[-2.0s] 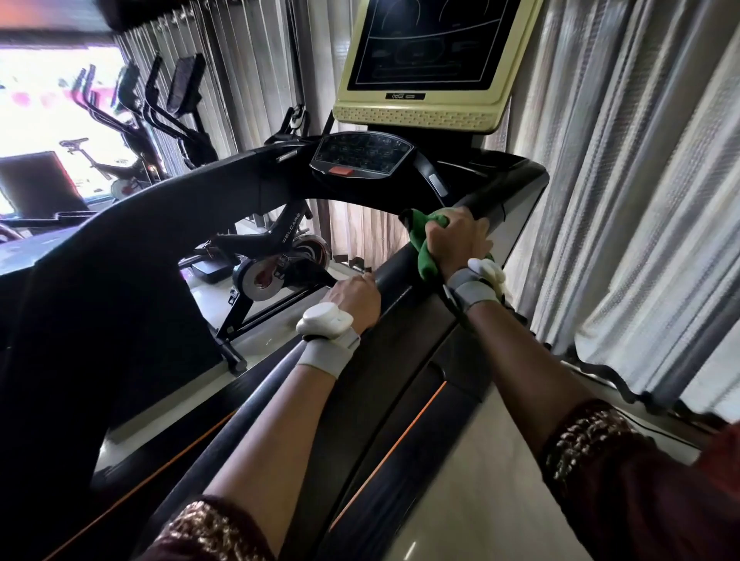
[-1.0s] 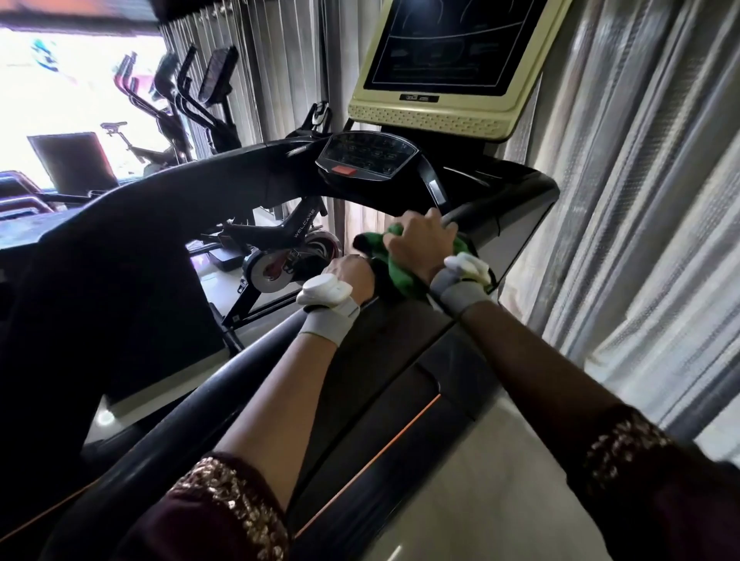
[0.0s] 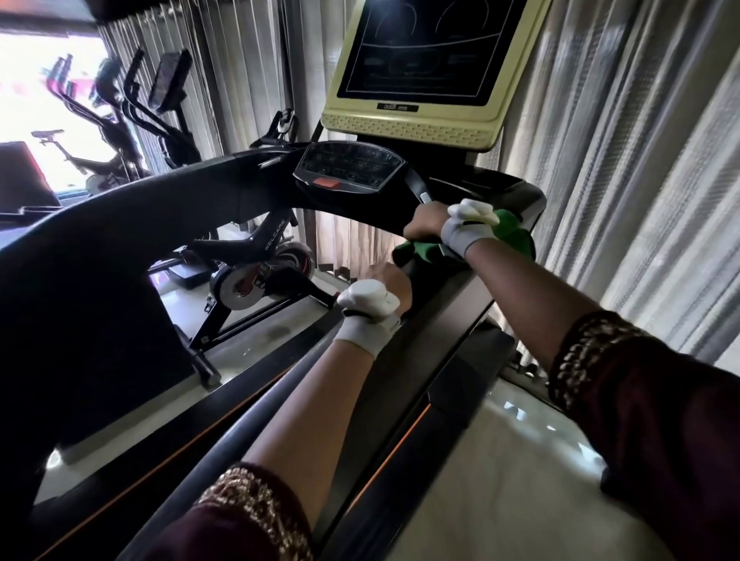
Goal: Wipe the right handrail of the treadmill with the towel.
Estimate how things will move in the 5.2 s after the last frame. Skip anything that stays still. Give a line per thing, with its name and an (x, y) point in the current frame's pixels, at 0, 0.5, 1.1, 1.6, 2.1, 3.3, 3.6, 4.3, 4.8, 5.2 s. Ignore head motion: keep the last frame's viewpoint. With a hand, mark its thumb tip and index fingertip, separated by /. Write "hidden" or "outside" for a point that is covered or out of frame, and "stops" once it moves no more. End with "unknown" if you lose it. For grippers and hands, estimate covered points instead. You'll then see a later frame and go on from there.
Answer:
green towel: (445, 248) (435, 257) (476, 256) (467, 244) (475, 245) (483, 226) (493, 225) (506, 213) (500, 217) (508, 214)
left hand: (388, 284)/(384, 281) (397, 275)/(392, 265) (416, 259)/(408, 252) (431, 252)/(425, 249) (440, 245)/(434, 244) (460, 221)/(454, 221) (462, 214)/(450, 215) (469, 217)/(461, 219) (466, 224)/(457, 227) (470, 218)/(464, 217)
right hand: (409, 235)/(419, 239) (409, 234)/(413, 233) (487, 222)/(482, 217) (475, 213)/(472, 210) (473, 212)/(465, 208) (474, 198)/(464, 200) (500, 191)/(492, 189) (511, 183)/(507, 184) (502, 189)/(498, 190) (509, 188)/(505, 188)

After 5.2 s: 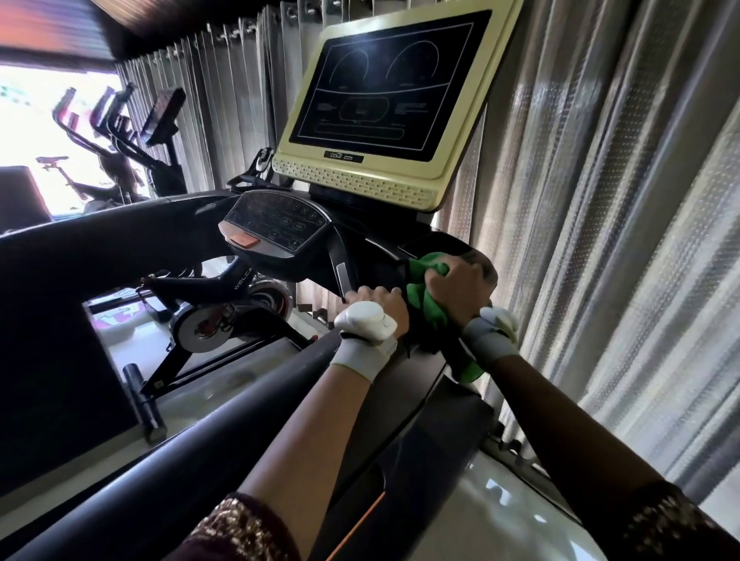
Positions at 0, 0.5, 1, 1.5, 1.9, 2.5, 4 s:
green towel: (432, 303) (446, 304) (461, 292) (469, 286) (476, 282) (450, 290) (445, 257)
left hand: (389, 302)/(387, 297) (404, 298)/(398, 300) (409, 293)/(402, 294) (412, 277)/(397, 289) (409, 287)/(402, 290) (411, 291)/(402, 298) (409, 284)/(406, 288)
right hand: (431, 271)/(431, 268) (443, 267)/(444, 258) (465, 258)/(460, 252) (473, 255)/(470, 251) (478, 252)/(478, 255) (441, 259)/(436, 249) (420, 247)/(426, 246)

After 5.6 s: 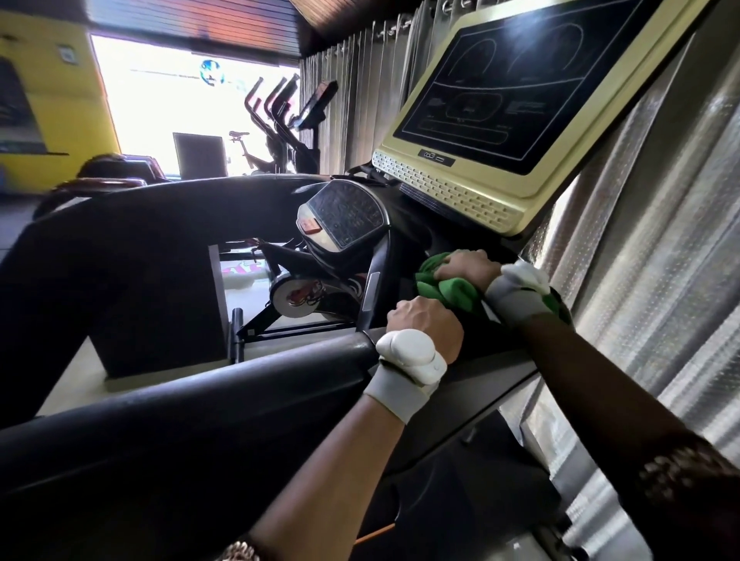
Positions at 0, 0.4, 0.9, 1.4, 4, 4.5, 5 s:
green towel: (460, 291) (472, 314) (509, 348) (498, 302) (497, 297) stops
left hand: (437, 314)/(435, 324) (427, 308)/(425, 312) (443, 298)/(433, 314) (441, 307)/(434, 319) stops
right hand: (440, 274)/(446, 266) (446, 285)/(447, 277) (497, 297)/(498, 293) (484, 281)/(478, 289) (489, 269)/(496, 277) (496, 269)/(499, 273) (492, 278)/(497, 280)

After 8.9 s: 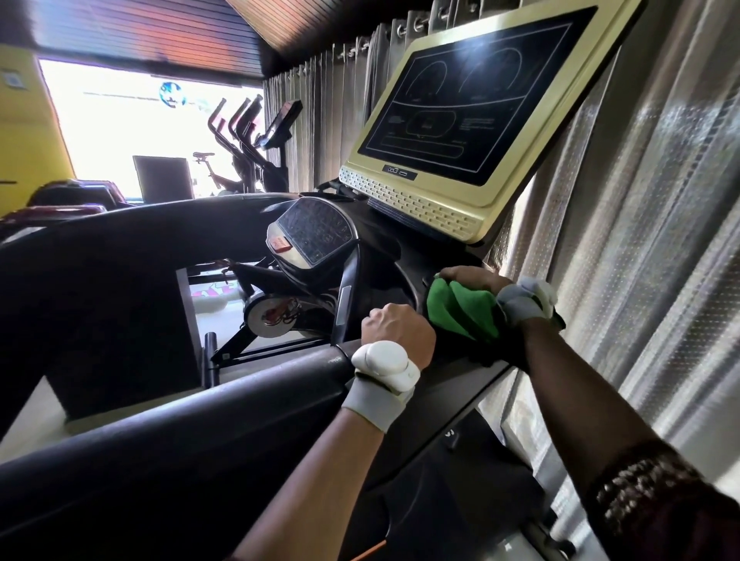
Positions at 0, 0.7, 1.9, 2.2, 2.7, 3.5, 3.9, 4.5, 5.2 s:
green towel: (465, 310) (449, 377) (366, 409) (294, 442) (274, 436) (99, 526) outside outside outside
left hand: (408, 316)/(403, 325) (399, 326)/(398, 328) (261, 378)/(263, 366) (215, 402)/(226, 385) (147, 421)/(167, 399) outside outside outside outside
right hand: (437, 276)/(435, 298) (426, 306)/(425, 302) (348, 328)/(352, 339) (259, 351)/(269, 356) (263, 344)/(281, 358) (52, 396)/(111, 414) outside outside outside

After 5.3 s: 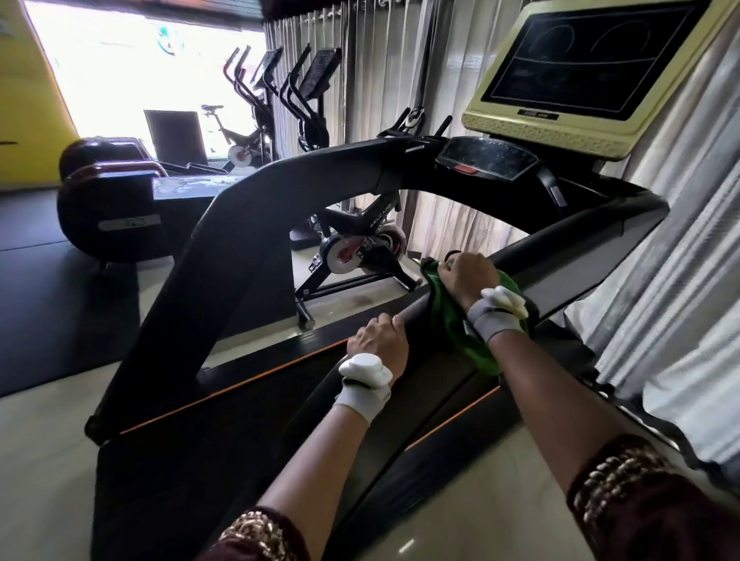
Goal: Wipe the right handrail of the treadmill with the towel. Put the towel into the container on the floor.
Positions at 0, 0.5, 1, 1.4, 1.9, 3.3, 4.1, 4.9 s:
green towel: (457, 320) (422, 330) (262, 298) (53, 384) outside hidden hidden hidden
left hand: (397, 313)/(392, 325) (373, 284)/(376, 290) (183, 272)/(197, 279) outside unknown
right hand: (445, 259)/(452, 270) (405, 251)/(411, 273) (247, 220)/(253, 244) outside/(17, 307) outside unknown

